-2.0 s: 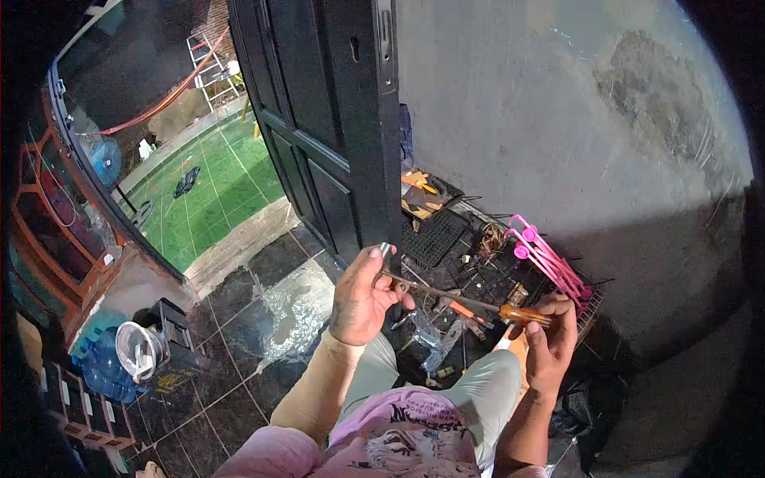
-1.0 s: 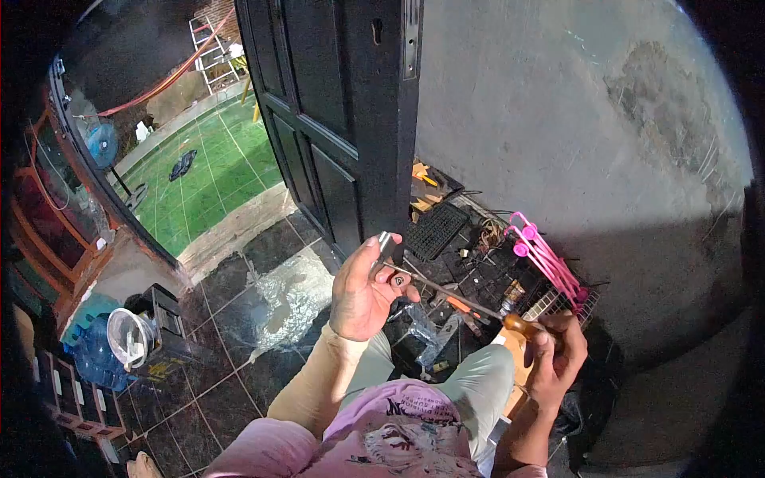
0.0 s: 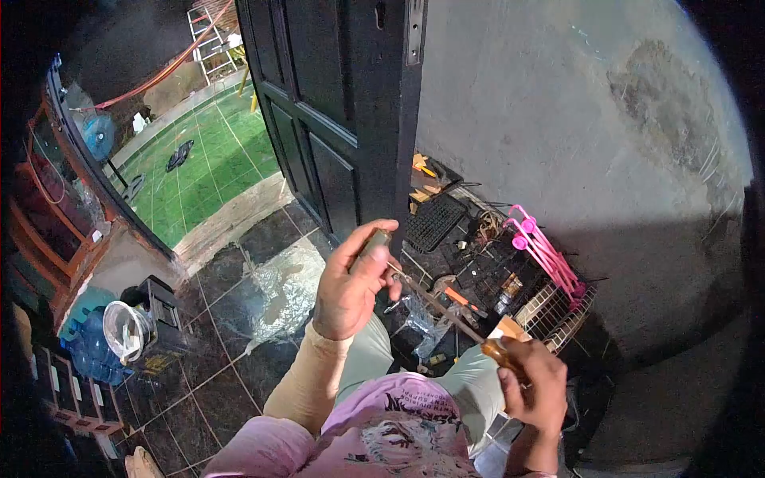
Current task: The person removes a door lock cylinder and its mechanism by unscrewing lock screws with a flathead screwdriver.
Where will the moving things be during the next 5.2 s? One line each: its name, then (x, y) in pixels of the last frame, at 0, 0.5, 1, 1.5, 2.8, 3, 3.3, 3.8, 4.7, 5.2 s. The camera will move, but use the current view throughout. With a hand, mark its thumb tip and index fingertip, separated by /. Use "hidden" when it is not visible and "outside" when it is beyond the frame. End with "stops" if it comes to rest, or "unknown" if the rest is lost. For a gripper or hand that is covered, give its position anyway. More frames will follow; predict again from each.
screwdriver with amber handle: (466, 331) (441, 331) (443, 331) (441, 331) (456, 334) (457, 337) (451, 339) (444, 333) (465, 328) (473, 316)
metal lock cylinder with long screw: (374, 246) (373, 229) (387, 221) (395, 236) (390, 240) (387, 250) (386, 252) (380, 255) (393, 255) (393, 259)
left hand: (375, 248)/(395, 226) (370, 223)/(388, 205) (382, 213)/(403, 201) (402, 226)/(418, 215) (404, 233)/(420, 219) (406, 246)/(424, 245) (403, 246)/(420, 247) (395, 251)/(409, 250) (386, 233)/(415, 244) (388, 235)/(413, 250)
right hand: (505, 370)/(504, 342) (468, 373)/(462, 344) (475, 365)/(456, 348) (458, 374)/(456, 349) (477, 389)/(476, 358) (487, 392)/(478, 364) (477, 382)/(476, 357) (476, 372)/(470, 354) (495, 361)/(498, 348) (514, 344)/(522, 338)

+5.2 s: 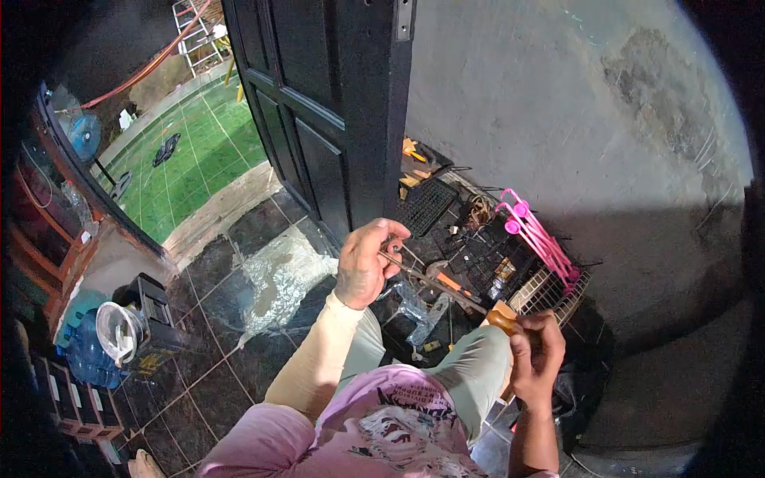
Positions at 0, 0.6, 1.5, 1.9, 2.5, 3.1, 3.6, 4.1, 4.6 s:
screwdriver with amber handle: (470, 304) (506, 270) hidden hidden hidden hidden hidden hidden hidden
metal lock cylinder with long screw: (384, 245) (389, 206) hidden hidden hidden hidden hidden hidden hidden
left hand: (378, 220)/(405, 235) (382, 180)/(413, 194) unknown
right hand: (513, 332)/(522, 326) (580, 281)/(576, 289) unknown

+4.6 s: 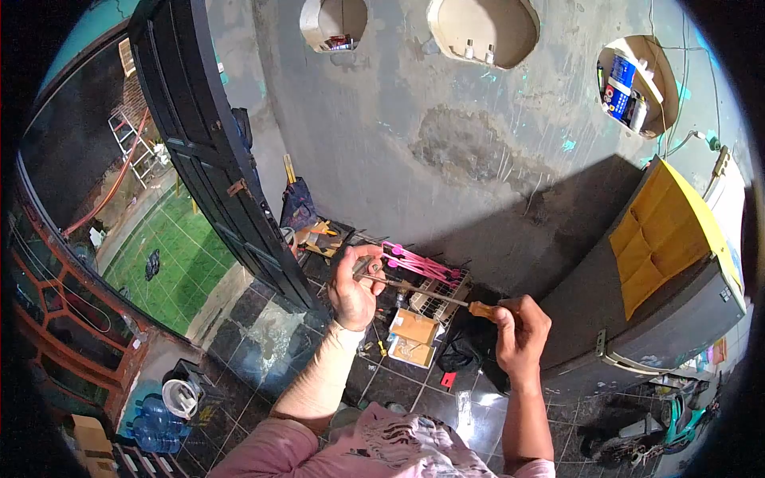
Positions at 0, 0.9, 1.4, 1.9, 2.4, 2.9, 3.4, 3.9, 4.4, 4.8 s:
screwdriver with amber handle: (451, 300) (454, 305) (455, 305) (468, 333) (438, 331) (423, 333) (423, 333) (414, 333) (396, 334) (389, 328)
metal lock cylinder with long screw: (361, 268) (368, 270) (368, 271) (429, 300) (368, 251) (353, 251) (352, 249) (350, 250) (329, 247) (330, 253)
left hand: (345, 248)/(375, 250) (353, 251)/(383, 254) (357, 256)/(385, 254) (453, 318)/(438, 264) (352, 235)/(383, 235) (336, 232)/(366, 249) (337, 231)/(365, 246) (329, 230)/(359, 244) (307, 228)/(342, 239) (317, 237)/(340, 250)
right hand: (493, 320)/(504, 310) (499, 316)/(505, 316) (502, 305)/(501, 319) (487, 341)/(480, 336) (471, 364)/(473, 358) (450, 374)/(458, 361) (449, 376)/(454, 357) (448, 375)/(433, 346) (435, 367)/(415, 348) (417, 364)/(412, 341)

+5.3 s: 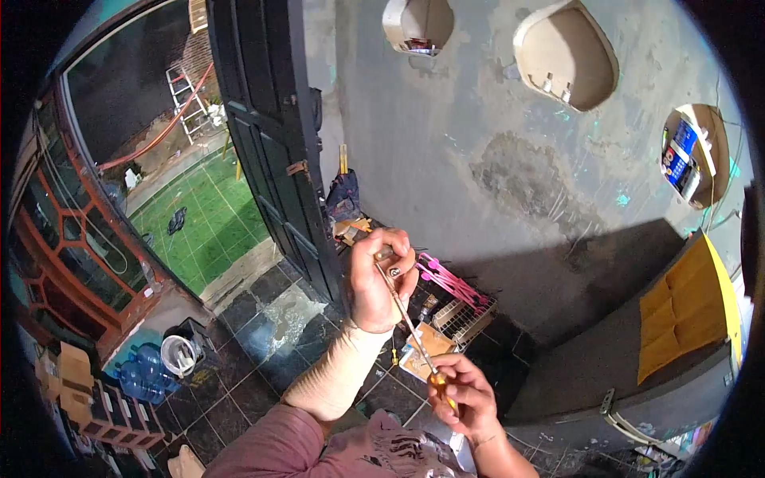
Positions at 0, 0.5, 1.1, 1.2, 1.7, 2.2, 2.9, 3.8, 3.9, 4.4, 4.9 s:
screwdriver with amber handle: (424, 353) (415, 352) (497, 315) (468, 312) (404, 268) (346, 221) (357, 218) (376, 227) (381, 229) (386, 237) (344, 265)
metal lock cylinder with long screw: (382, 253) (371, 254) (437, 294) (433, 299) (365, 276) (322, 229) (328, 221) (339, 222) (341, 229) (345, 241) (308, 270)
left hand: (367, 232)/(397, 253) (356, 233)/(387, 252) (423, 288)/(445, 278) (417, 294)/(439, 281) (365, 295)/(367, 265) (319, 237)/(316, 210) (326, 229)/(326, 202) (338, 234)/(346, 211) (338, 243)/(350, 209) (345, 253)/(357, 228) (307, 273)/(317, 266)
right hand: (450, 385)/(434, 363) (437, 378)/(427, 370) (457, 320)/(462, 313) (438, 323)/(438, 328) (390, 279)/(388, 295) (340, 232)/(329, 238) (343, 228)/(336, 238) (358, 228)/(358, 241) (364, 228)/(360, 246) (365, 244)/(366, 257) (327, 277)/(328, 284)

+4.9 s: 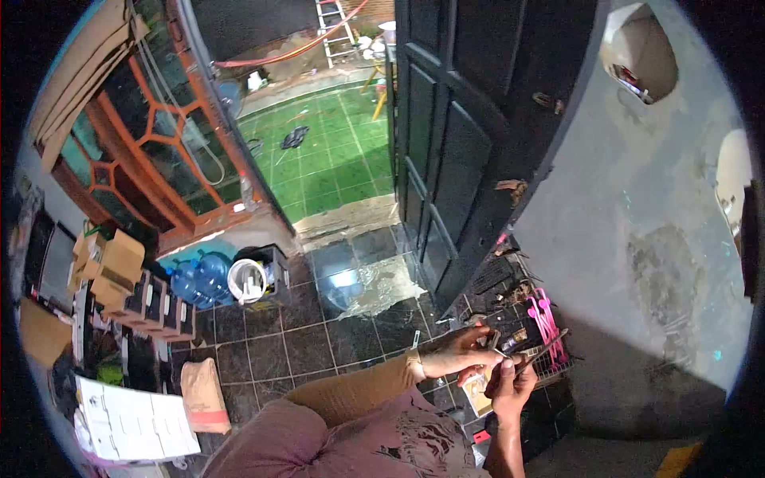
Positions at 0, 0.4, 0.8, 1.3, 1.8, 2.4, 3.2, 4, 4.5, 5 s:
screwdriver with amber handle: (532, 357) (539, 369) (559, 407) (527, 391) (486, 342) (553, 357) (581, 355) (567, 353) (618, 379) (634, 386)
metal lock cylinder with long screw: (490, 343) (507, 372) (534, 406) (502, 391) (455, 335) (543, 359) (567, 364) (545, 349) (597, 367) (622, 388)
left hand: (497, 359)/(502, 341) (505, 393)/(515, 355) (545, 420)/(542, 396) (509, 408)/(510, 371) (450, 358)/(458, 332) (535, 366)/(566, 348) (562, 389)/(583, 359) (541, 364)/(556, 331) (591, 386)/(604, 350) (621, 403)/(644, 365)
right hand: (508, 361)/(503, 367) (521, 380)/(515, 392) (547, 413)/(544, 411) (520, 390)/(510, 396) (472, 344)/(462, 357) (535, 363)/(532, 363) (572, 351)/(559, 357) (553, 357)/(547, 368) (606, 380)/(596, 381) (629, 385)/(620, 387)

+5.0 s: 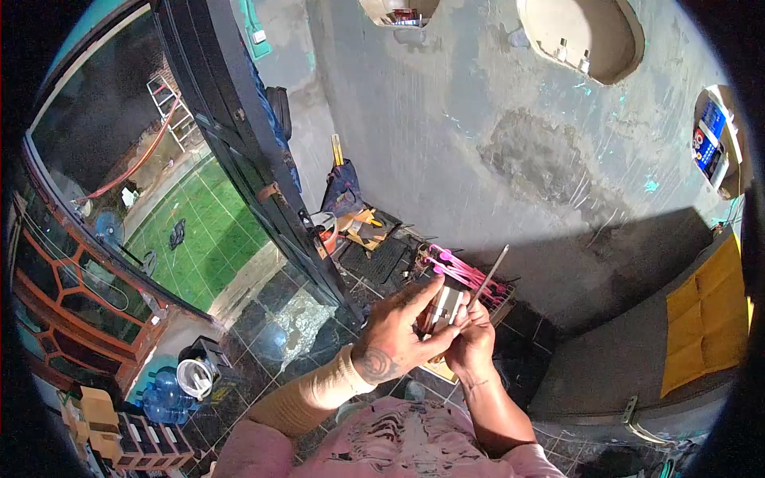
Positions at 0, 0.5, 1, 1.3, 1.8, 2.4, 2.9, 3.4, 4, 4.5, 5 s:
screwdriver with amber handle: (476, 296) (471, 291) (453, 328) (446, 333) (443, 334) (457, 328) (454, 329) (454, 332) (457, 336) stops
metal lock cylinder with long screw: (443, 310) (446, 312) (385, 285) (412, 297) (381, 300) (389, 281) (385, 284) (381, 291) (381, 290) (381, 278) (380, 289)
left hand: (450, 327)/(443, 273) (448, 328)/(452, 274) (393, 285)/(399, 266) (430, 300)/(434, 296) (379, 286)/(386, 281) (392, 273)/(406, 272) (389, 277)/(404, 276) (388, 285)/(400, 289) (387, 294)/(396, 300) (387, 277)/(390, 282) (396, 291)/(392, 294)
right hand: (463, 301)/(453, 308) (453, 311)/(444, 306) (450, 344)/(447, 326) (444, 350)/(443, 327) (452, 361)/(453, 341) (486, 353)/(477, 338) (485, 355)/(473, 338) (488, 360)/(472, 342) (492, 366)/(475, 346) (491, 365)/(476, 340) (495, 359)/(480, 345)

